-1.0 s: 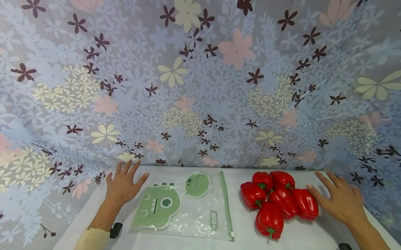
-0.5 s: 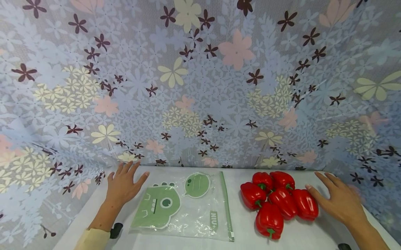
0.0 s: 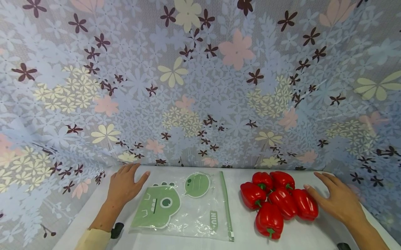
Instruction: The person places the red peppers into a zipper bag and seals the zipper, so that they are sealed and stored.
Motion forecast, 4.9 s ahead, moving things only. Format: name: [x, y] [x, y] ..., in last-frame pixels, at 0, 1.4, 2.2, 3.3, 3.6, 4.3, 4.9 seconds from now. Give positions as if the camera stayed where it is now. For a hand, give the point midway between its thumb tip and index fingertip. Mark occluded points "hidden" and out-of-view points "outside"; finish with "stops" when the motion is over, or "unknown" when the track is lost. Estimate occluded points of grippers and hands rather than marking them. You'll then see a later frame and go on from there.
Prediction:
left hand: [150, 167] [165, 171] [182, 178] [209, 190] [218, 191] [230, 190] [231, 193]
right hand: [314, 180] [299, 180] [289, 184] [275, 199] [275, 206] [273, 212] [269, 218]

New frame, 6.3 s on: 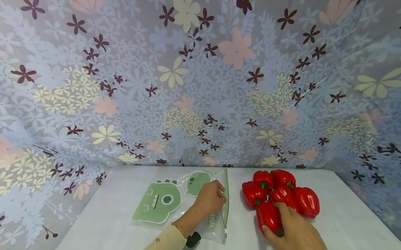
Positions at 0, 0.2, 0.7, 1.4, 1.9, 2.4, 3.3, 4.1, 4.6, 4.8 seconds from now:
red bell pepper: [269, 219] [269, 219] [264, 218] [252, 201] [244, 192] [236, 185] [232, 183] [223, 189] [217, 193] [217, 194]
left hand: [228, 194] [228, 193] [227, 192] [228, 191] [228, 189] [227, 187] [222, 180] [222, 182] stops
right hand: [272, 220] [272, 220] [267, 219] [255, 204] [247, 190] [240, 182] [237, 181] [227, 187] [222, 190] [222, 191]

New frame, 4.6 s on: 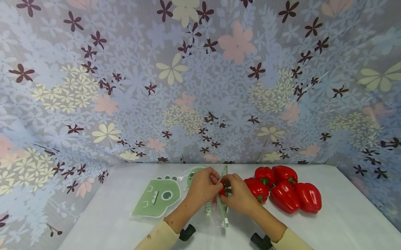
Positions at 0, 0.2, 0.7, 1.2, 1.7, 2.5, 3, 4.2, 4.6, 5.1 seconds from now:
red bell pepper: [219, 190] [218, 191] [215, 193] [212, 194] [212, 194] [212, 194] [212, 194] [212, 194] [204, 193] [193, 192]
red bell pepper: [256, 190] [256, 190] [256, 190] [255, 190] [254, 190] [254, 189] [249, 188] [234, 192] [229, 191] [225, 192]
right hand: [224, 187] [224, 188] [224, 191] [235, 186] [248, 183] [256, 190] [252, 189] [239, 191] [237, 190] [234, 190]

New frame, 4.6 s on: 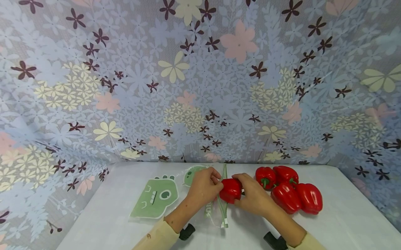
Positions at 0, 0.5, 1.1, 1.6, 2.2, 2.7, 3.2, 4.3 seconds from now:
red bell pepper: [205, 192] [194, 191] [189, 191] [186, 189] stops
red bell pepper: [230, 190] [226, 192] [219, 194] [211, 197] stops
right hand: [237, 189] [235, 190] [227, 191] [225, 193] [230, 191] [242, 180] [262, 169] [284, 168]

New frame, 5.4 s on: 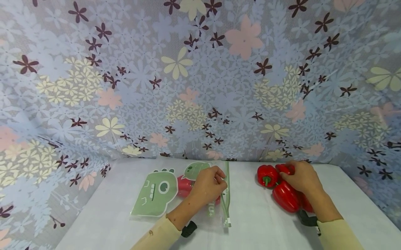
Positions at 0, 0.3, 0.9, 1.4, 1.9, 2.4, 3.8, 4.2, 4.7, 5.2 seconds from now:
red bell pepper: [288, 173] [287, 170] [284, 164] [275, 164] [264, 167] [255, 173] [237, 191] [235, 194] [232, 196] [229, 197]
right hand: [289, 170] [289, 167] [288, 161] [277, 160] [267, 164] [258, 170] [239, 188] [238, 191] [234, 191] [233, 193]

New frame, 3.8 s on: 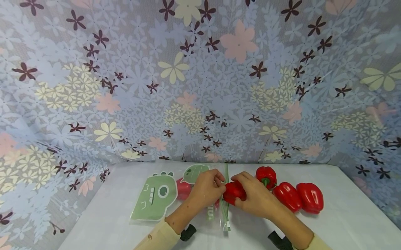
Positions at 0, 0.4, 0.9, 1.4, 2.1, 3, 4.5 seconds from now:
red bell pepper: [210, 198] hidden hidden hidden [190, 194] [187, 196] [180, 202]
red bell pepper: [235, 193] [233, 196] [230, 198] [228, 199] [225, 199] [220, 199] [206, 203]
right hand: [237, 190] [236, 192] [233, 193] [232, 195] [232, 196] [229, 196] [234, 192]

